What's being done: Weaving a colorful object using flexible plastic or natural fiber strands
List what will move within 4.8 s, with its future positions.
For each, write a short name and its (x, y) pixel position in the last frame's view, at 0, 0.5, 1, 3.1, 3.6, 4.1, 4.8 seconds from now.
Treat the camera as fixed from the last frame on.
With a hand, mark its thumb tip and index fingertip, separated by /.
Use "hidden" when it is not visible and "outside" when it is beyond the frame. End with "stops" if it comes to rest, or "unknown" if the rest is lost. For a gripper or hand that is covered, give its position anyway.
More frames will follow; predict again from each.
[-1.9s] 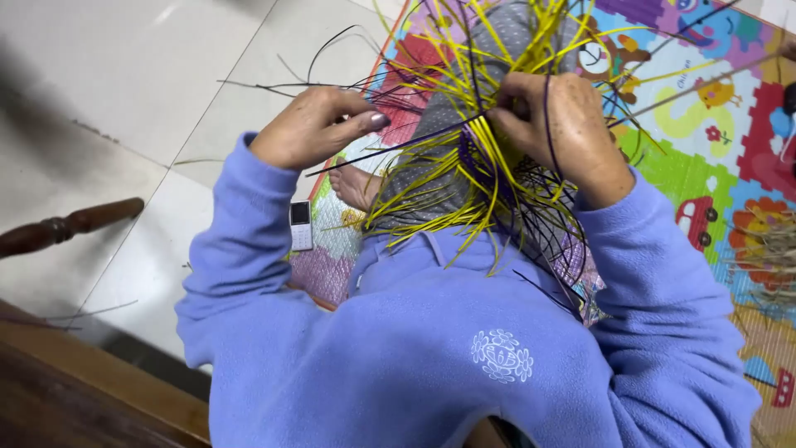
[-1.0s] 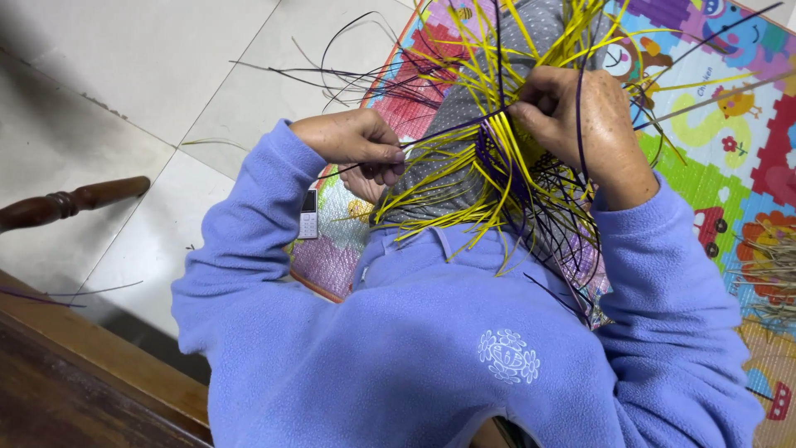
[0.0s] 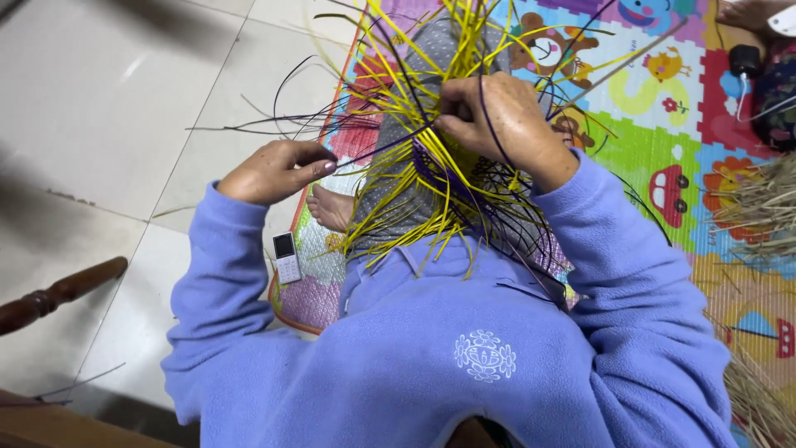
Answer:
yellow and purple woven piece: (453, 152) (453, 156) (454, 149) (501, 176) (520, 145) (523, 191) (516, 174)
left hand: (324, 169)/(331, 162) (417, 139)/(400, 153) (416, 139)/(407, 141) (458, 166)/(436, 174) (476, 112)/(464, 115) (479, 163)/(481, 159) (479, 152)/(475, 150)
right hand: (448, 121)/(454, 115) (450, 124)/(456, 121) (466, 128)/(468, 122) unknown

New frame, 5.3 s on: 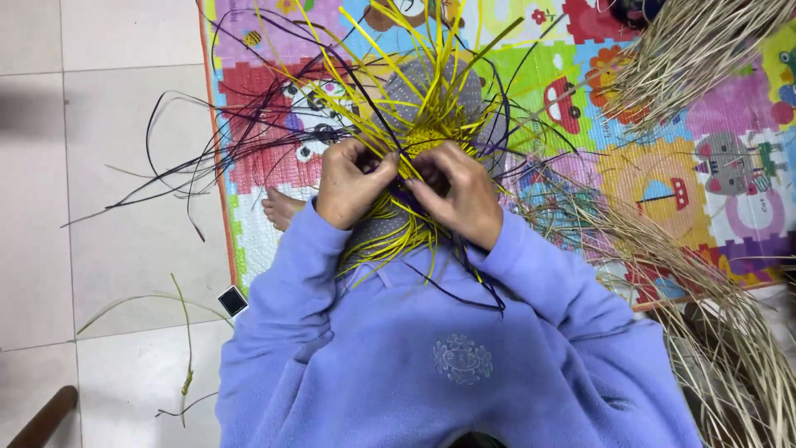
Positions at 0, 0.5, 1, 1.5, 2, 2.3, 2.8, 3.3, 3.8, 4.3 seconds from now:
left hand: (393, 160)/(389, 161) (404, 166)/(398, 170) (397, 158)/(387, 163) (395, 154)/(387, 164) (384, 150)/(381, 154) (392, 163)/(389, 155) (390, 160)/(389, 161) (379, 156)/(375, 167) (373, 150)/(367, 163) (371, 143)/(375, 155)
right hand: (412, 182)/(417, 165) (424, 159)/(421, 156) (422, 144)/(416, 128) (410, 147)/(413, 149) (411, 226)/(416, 230) (397, 175)/(398, 170) (386, 179)/(377, 178) (418, 201)/(415, 198) (410, 196)/(415, 167) (393, 203)/(414, 214)

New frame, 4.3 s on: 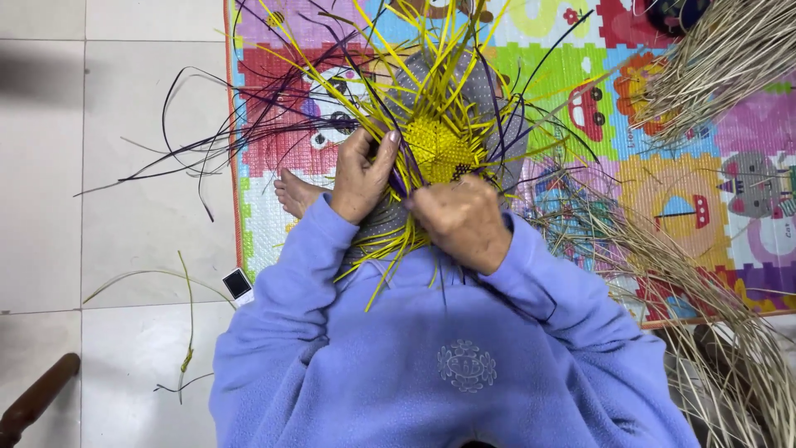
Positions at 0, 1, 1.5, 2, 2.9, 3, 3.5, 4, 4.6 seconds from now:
yellow and purple woven piece: (434, 152) (432, 127) (426, 136) (437, 145) stops
left hand: (389, 134)/(392, 147) (392, 125)/(385, 137) (388, 136)/(387, 141) (391, 140)/(395, 175) (406, 149)/(405, 153) (403, 150)/(402, 156) (404, 162)/(400, 160) (402, 155)/(399, 157) (399, 152)/(396, 155)
right hand: (407, 197)/(428, 209) (572, 166)/(565, 172) (620, 173)/(622, 171) (413, 169)/(421, 155) (421, 155)/(417, 145) (421, 156)/(415, 147) (421, 155)/(410, 148) (417, 154)/(417, 147) (418, 158)/(420, 148)

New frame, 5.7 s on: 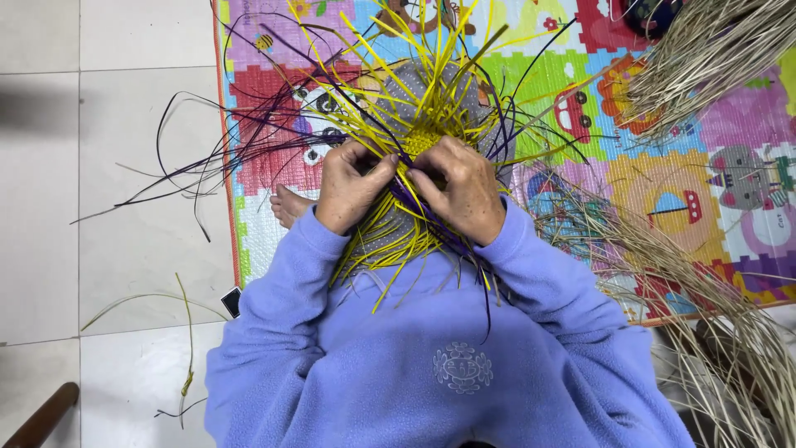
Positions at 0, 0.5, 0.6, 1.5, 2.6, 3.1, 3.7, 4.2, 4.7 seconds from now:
right hand: (416, 174)/(418, 168) (416, 178)/(422, 169) (419, 175)/(425, 171) (410, 143)/(396, 135) (400, 130)/(388, 133) (414, 171)/(418, 176) (407, 161)/(401, 143) (415, 179)/(403, 148) (399, 156)/(395, 156)

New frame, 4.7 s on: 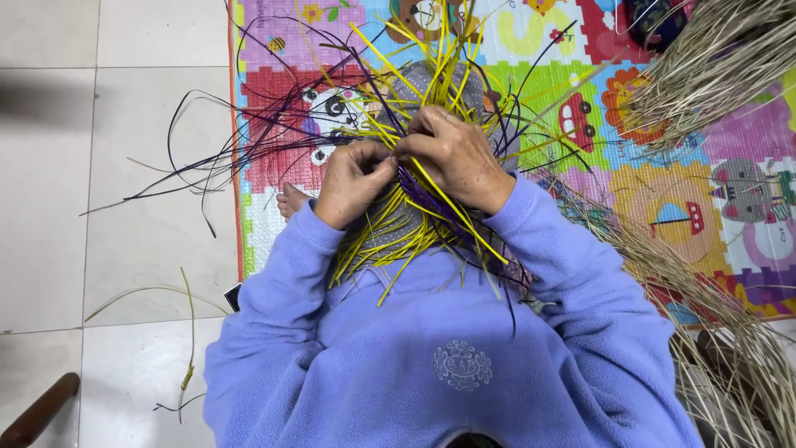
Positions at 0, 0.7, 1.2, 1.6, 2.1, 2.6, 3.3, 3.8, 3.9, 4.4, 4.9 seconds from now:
yellow and purple woven piece: (432, 152) (432, 146) (431, 150) (430, 148) (428, 149) (426, 151) (412, 160) stops
left hand: (392, 166)/(394, 164) (389, 161)/(395, 161) (390, 156)/(393, 161) (395, 159)/(390, 160) (389, 154)/(387, 165) (401, 152)/(389, 162) (393, 167)/(388, 165) stops
right hand: (406, 153)/(403, 152) (406, 164)/(401, 163) (406, 147)/(395, 143) (414, 163)/(403, 167) (408, 164)/(411, 158) (407, 193)/(410, 183) (425, 213)/(425, 202) stops

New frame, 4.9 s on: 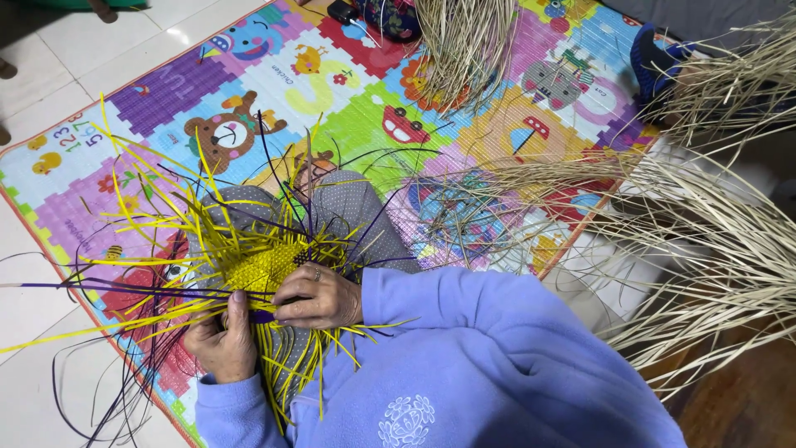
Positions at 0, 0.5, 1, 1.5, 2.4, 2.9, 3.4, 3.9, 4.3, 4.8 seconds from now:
left hand: (234, 299)/(235, 307) (234, 297)/(234, 307) (236, 296)/(232, 301) (246, 296)/(239, 298) (216, 380)/(212, 370) outside (170, 394)/(166, 380) (208, 363)/(199, 359) (244, 363)/(221, 375) (60, 381)/(95, 376)
right hand: (285, 320)/(279, 314) (285, 320)/(278, 313) (285, 320)/(279, 314) (284, 324)/(275, 316) (272, 339)/(265, 334) (277, 324)/(271, 316) (278, 307)/(274, 304) (423, 197)/(424, 194) (466, 238)/(466, 235) (391, 234)/(389, 227)

